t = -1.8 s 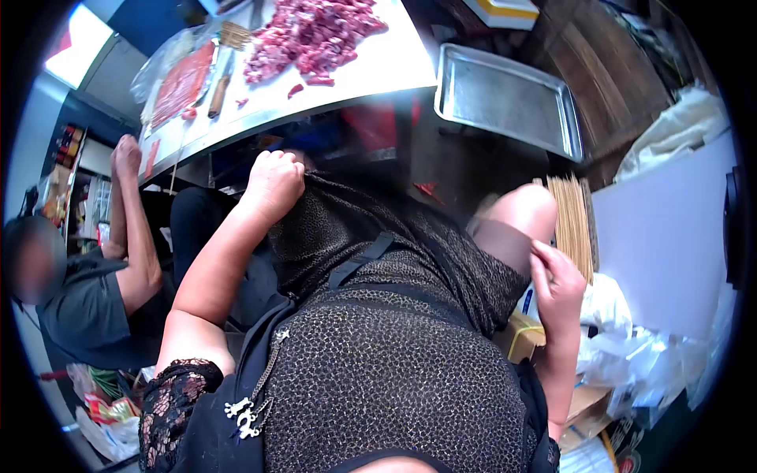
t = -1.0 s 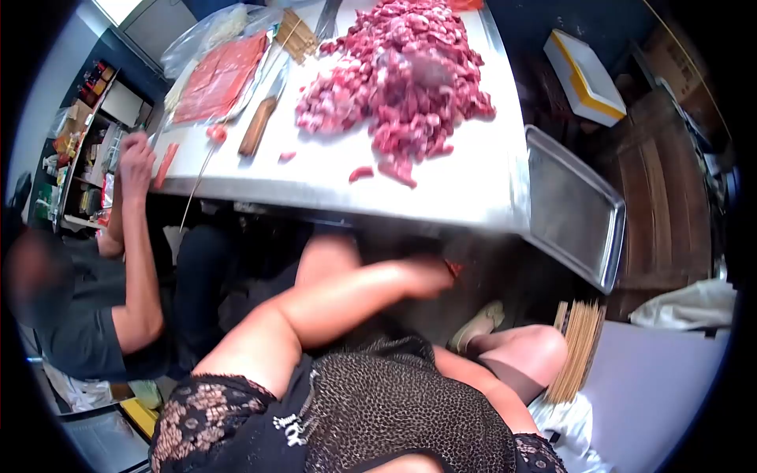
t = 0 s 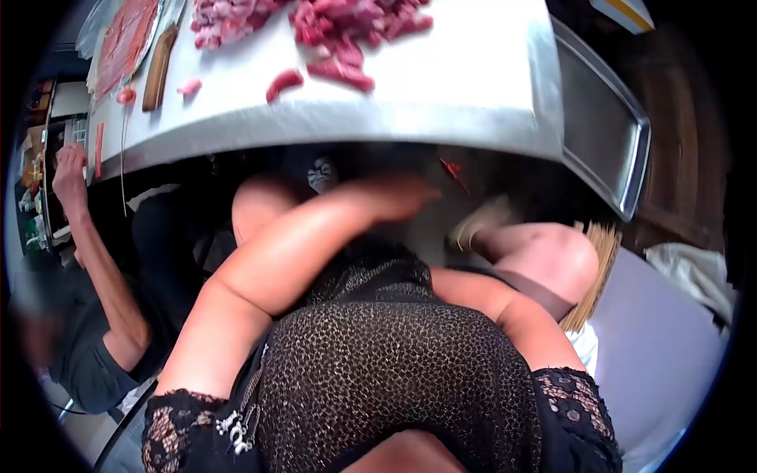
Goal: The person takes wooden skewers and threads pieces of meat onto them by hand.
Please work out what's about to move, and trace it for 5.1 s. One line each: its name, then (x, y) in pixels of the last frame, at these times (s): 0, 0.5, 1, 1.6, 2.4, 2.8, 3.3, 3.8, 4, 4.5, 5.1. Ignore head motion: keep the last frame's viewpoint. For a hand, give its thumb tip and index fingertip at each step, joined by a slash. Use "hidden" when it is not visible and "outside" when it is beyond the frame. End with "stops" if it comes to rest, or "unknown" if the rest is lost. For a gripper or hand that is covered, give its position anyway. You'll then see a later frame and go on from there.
bunch of wooden skewers: hidden hidden hidden hidden hidden (667, 283) (489, 93) (456, 115) (474, 75) (481, 82) (462, 119)
left hand: (414, 213)/(430, 196) (414, 192)/(433, 178) (449, 309)/(484, 290) (318, 192)/(328, 149) (242, 123)/(243, 97) (320, 78)/(307, 70) (257, 5)/outside (270, 25)/outside (269, 17)/outside (218, 27)/(207, 6) (272, 49)/(295, 54)
right hand: (409, 184)/(412, 176) (409, 194)/(412, 184) (575, 408)/(569, 407) (585, 352)/(585, 340) (575, 300)/(572, 304) (627, 304)/(624, 298) (483, 226)/(476, 209) (451, 227)/(438, 215) (466, 195)/(443, 189) (462, 190)/(440, 189) (440, 217)/(445, 205)

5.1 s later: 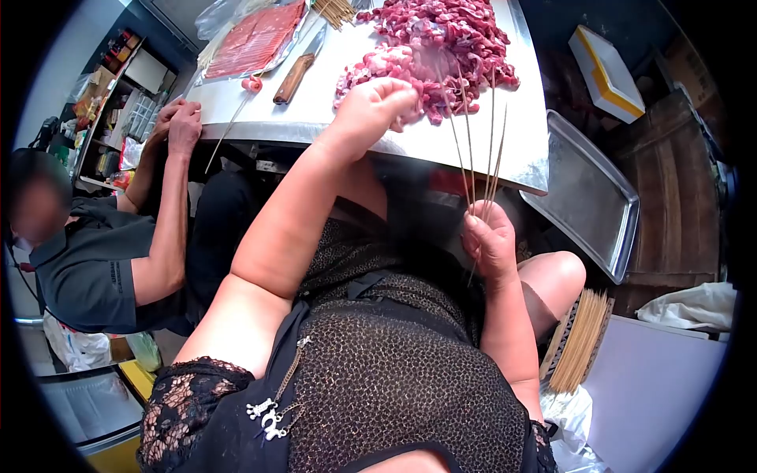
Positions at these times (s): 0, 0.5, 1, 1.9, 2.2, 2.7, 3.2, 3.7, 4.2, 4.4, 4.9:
bunch of wooden skewers: (487, 156) (491, 162) (486, 164) (491, 167) (496, 167) (500, 166) (492, 170) (488, 167) (490, 159) (503, 157) (523, 170)
single wooden skewer: (458, 151) (457, 152) (447, 152) (454, 155) (460, 154) (457, 162) (455, 162) (452, 160) (455, 157) (468, 160) (497, 159)
red meat piece: hidden hidden hidden hidden hidden (448, 104) (443, 107) (434, 107) (448, 106) (466, 107) (497, 112)
left hand: (413, 93)/(417, 100) (400, 72)/(417, 75) (396, 71)/(419, 70) (421, 79)/(441, 81) (435, 84)/(457, 88) (435, 87)/(444, 85) (428, 91)/(439, 86) (415, 84)/(435, 87) (435, 99)/(454, 106) (432, 100)/(459, 110) (467, 141)/(472, 141)
right hand: (470, 215)/(473, 210) (474, 219)/(472, 207) (471, 222)/(468, 211) (468, 220)/(465, 208) (470, 218)/(467, 206) (473, 219)/(471, 205) (475, 227)/(468, 215) (467, 218)/(460, 208) (461, 212)/(453, 200) (473, 205)/(464, 195) (495, 216)/(483, 206)

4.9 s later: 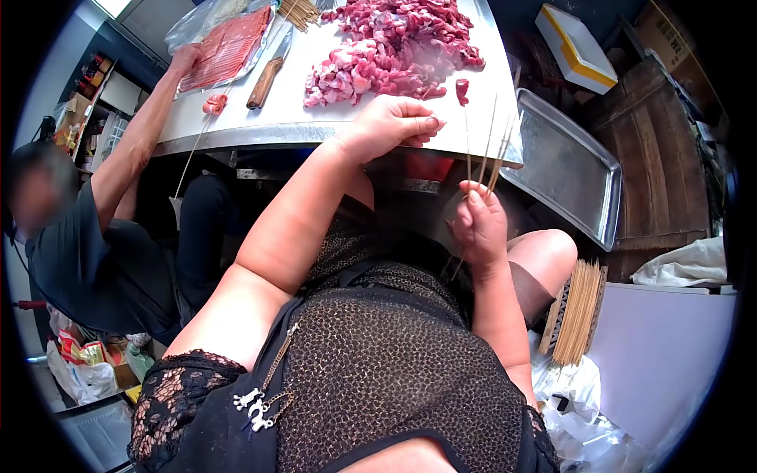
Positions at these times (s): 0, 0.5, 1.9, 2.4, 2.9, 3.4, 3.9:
bunch of wooden skewers: (494, 144) (472, 144) (478, 141) (462, 145) (478, 139) (492, 130) (475, 136)
single wooden skewer: (467, 136) (434, 139) (439, 135) (427, 146) (449, 138) (458, 121) (438, 131)
red meat piece: (462, 91) (421, 107) (425, 99) (415, 104) (449, 138) (458, 123) (438, 133)
left hand: (435, 122)/(441, 121) (394, 65)/(415, 68) (387, 73)/(413, 78) (400, 78)/(417, 82) (450, 121)/(461, 128) (358, 54)/(354, 44) (384, 39)/(401, 48)
right hand: (472, 192)/(459, 184) (456, 196)/(446, 190) (456, 194)/(449, 184) (444, 200)/(437, 190) (454, 192)/(444, 184) (466, 182)/(458, 173) (458, 189)/(448, 181)

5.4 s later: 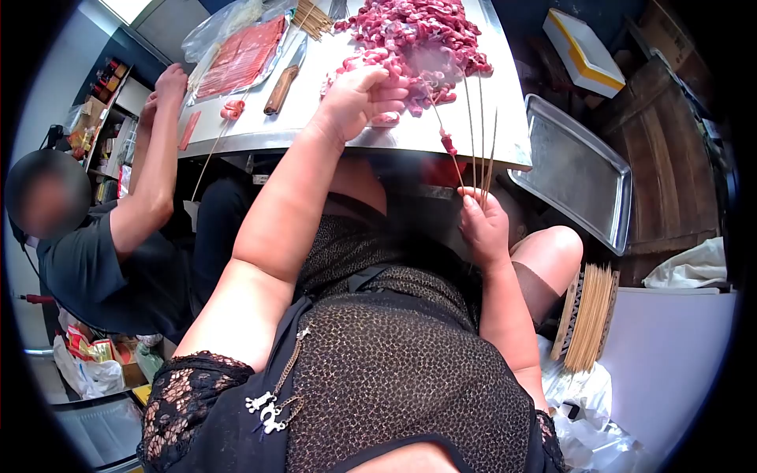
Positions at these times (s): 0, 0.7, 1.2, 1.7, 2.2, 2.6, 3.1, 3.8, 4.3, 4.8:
bunch of wooden skewers: (483, 148) (474, 151) (476, 152) (480, 152) (484, 151) (490, 163) (501, 152) (491, 153) stops
single wooden skewer: (448, 142) (437, 147) (441, 148) (445, 148) (451, 147) (464, 145) (469, 139) (457, 144) stops
red meat piece: (448, 144) (440, 152) (443, 152) (447, 152) (454, 152) (465, 149) (471, 146) (460, 153) stops
fatty meat piece: (392, 70) (405, 73) (420, 90) (421, 82) (444, 124) (461, 110) (465, 112) (450, 117) (439, 120) (446, 124)
small red meat piece: hidden hidden hidden hidden hidden hidden hidden (412, 65) (412, 66) (427, 78)
left hand: (383, 70)/(397, 75) (396, 73)/(412, 76) (414, 89)/(428, 89) (412, 77)/(430, 81) (438, 111)/(452, 114) (461, 106)/(467, 103) (416, 91)/(416, 93) (415, 69)/(427, 76) (412, 67)/(431, 71) (424, 80)/(441, 82)

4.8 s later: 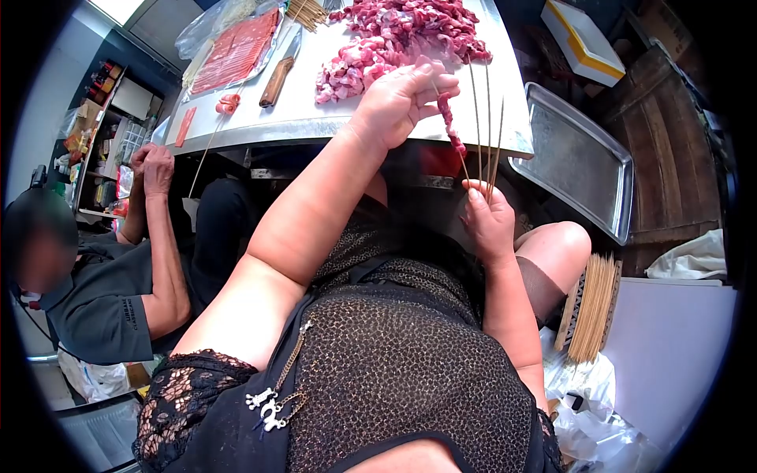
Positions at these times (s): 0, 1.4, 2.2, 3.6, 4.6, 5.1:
bunch of wooden skewers: (488, 140) (478, 137) (540, 120) (515, 117) (498, 131) (509, 131)
single wooden skewer: (454, 136) (444, 139) (500, 133) (501, 127) stops
red meat piece: (458, 144) (447, 145) (498, 130) (496, 120) stops
fatty meat piece: (446, 112) (439, 119) (485, 108) (483, 99) stops
small red meat piece: (426, 65) (426, 85) (474, 89) (471, 81) stops
left hand: (422, 66)/(440, 69) (415, 79)/(436, 76) (437, 40)/(448, 38) (411, 35)/(436, 53) (411, 34)/(427, 40) (418, 44)/(435, 47)
right hand: (471, 191)/(464, 183) (460, 196)/(451, 187) (541, 168)/(537, 164) (489, 172)/(486, 152) (477, 189)/(473, 172) (489, 186)/(487, 168)

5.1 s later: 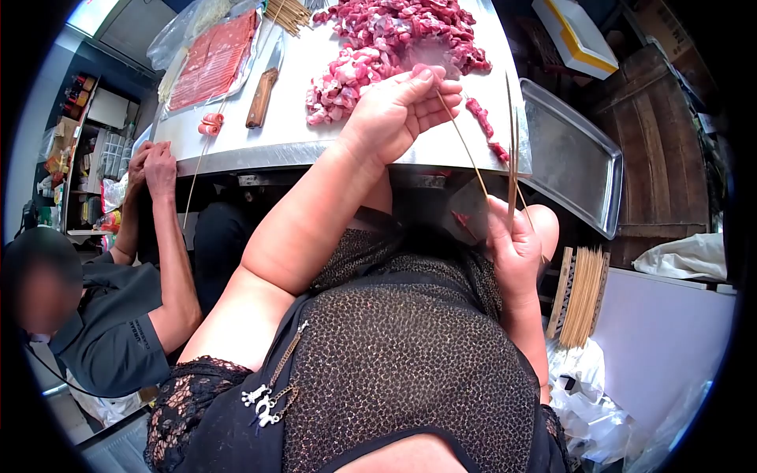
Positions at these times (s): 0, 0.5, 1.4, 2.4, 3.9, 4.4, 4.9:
red meat strip: (428, 73) (437, 81) (444, 108) (445, 105) (446, 124) (453, 132) (452, 139)
left hand: (423, 72)/(441, 74) (431, 80)/(456, 87) (436, 86)/(455, 89) (433, 88)/(451, 87) (419, 79)/(434, 77) (416, 80)/(437, 82) (429, 90)/(445, 98)

